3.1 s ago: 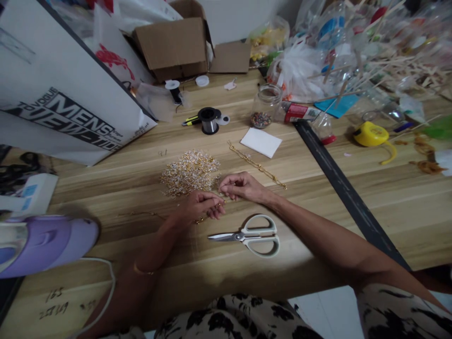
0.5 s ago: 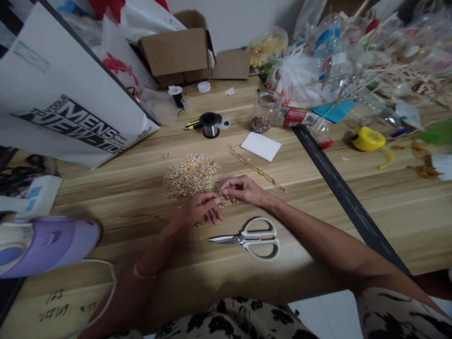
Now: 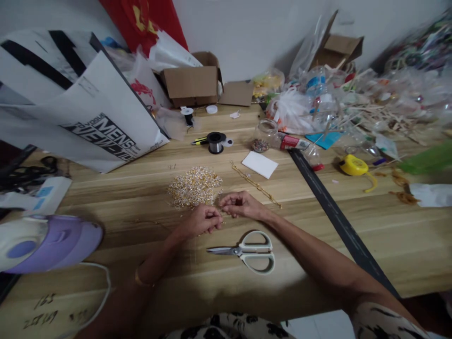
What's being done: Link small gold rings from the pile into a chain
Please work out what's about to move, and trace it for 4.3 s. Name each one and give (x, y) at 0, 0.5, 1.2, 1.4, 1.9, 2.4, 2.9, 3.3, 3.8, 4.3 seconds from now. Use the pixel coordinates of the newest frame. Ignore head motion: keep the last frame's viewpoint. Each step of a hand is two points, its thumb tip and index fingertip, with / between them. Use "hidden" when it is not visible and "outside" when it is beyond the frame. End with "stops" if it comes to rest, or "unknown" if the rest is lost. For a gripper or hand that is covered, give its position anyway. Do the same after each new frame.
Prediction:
unfinished gold chain: (206, 232) (218, 232) (220, 227) (221, 226) (222, 223) (223, 223) (223, 223) (220, 223) (203, 231) (203, 231)
left hand: (225, 221)/(220, 225) (224, 222)/(223, 225) (229, 219)/(224, 224) (227, 215)/(225, 222) (219, 215)/(220, 221) (216, 216)/(217, 222) (217, 217)/(217, 222) (218, 215)/(219, 220) (202, 203)/(205, 204) (193, 192)/(195, 194)
right hand: (224, 210)/(221, 208) (227, 218)/(227, 215) (226, 215)/(228, 217) (226, 214)/(227, 216) (224, 214)/(225, 215) (222, 214)/(223, 216) (221, 214)/(223, 216) (222, 214)/(225, 217) stops

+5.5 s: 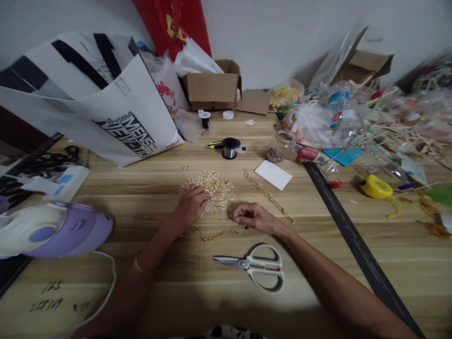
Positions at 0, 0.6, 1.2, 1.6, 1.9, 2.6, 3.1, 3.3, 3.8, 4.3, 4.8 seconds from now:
left hand: (208, 200)/(211, 201) (199, 200)/(206, 205) (217, 197)/(216, 199) (220, 192)/(220, 195) (217, 190)/(217, 194) (218, 191)/(218, 196) (215, 191)/(214, 195) (216, 190)/(215, 195) (216, 189)/(217, 193) (218, 190)/(218, 194) (217, 194)/(215, 198)

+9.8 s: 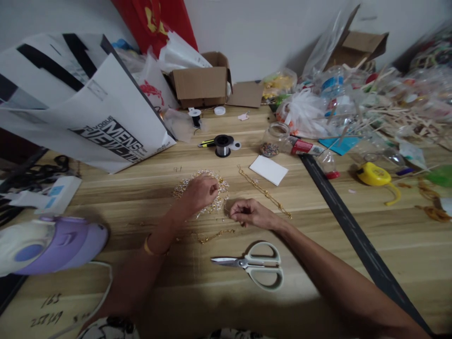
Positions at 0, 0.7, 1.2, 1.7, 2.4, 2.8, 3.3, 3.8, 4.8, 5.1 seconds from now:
unfinished gold chain: (207, 238) (207, 238) (207, 238) (207, 238) (207, 238) (207, 238) (207, 238) (207, 238) (215, 242) (215, 242)
left hand: (215, 190)/(216, 193) (227, 211)/(222, 209) (229, 216)/(226, 212) (227, 216)/(225, 214) (226, 215)/(228, 218) stops

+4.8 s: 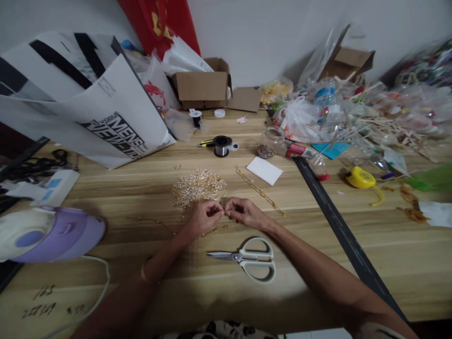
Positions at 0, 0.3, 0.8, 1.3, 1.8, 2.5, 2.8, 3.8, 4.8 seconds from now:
unfinished gold chain: (213, 229) (213, 229) (212, 230) (212, 229) (216, 228) (220, 226) (219, 226) (222, 229) (223, 227)

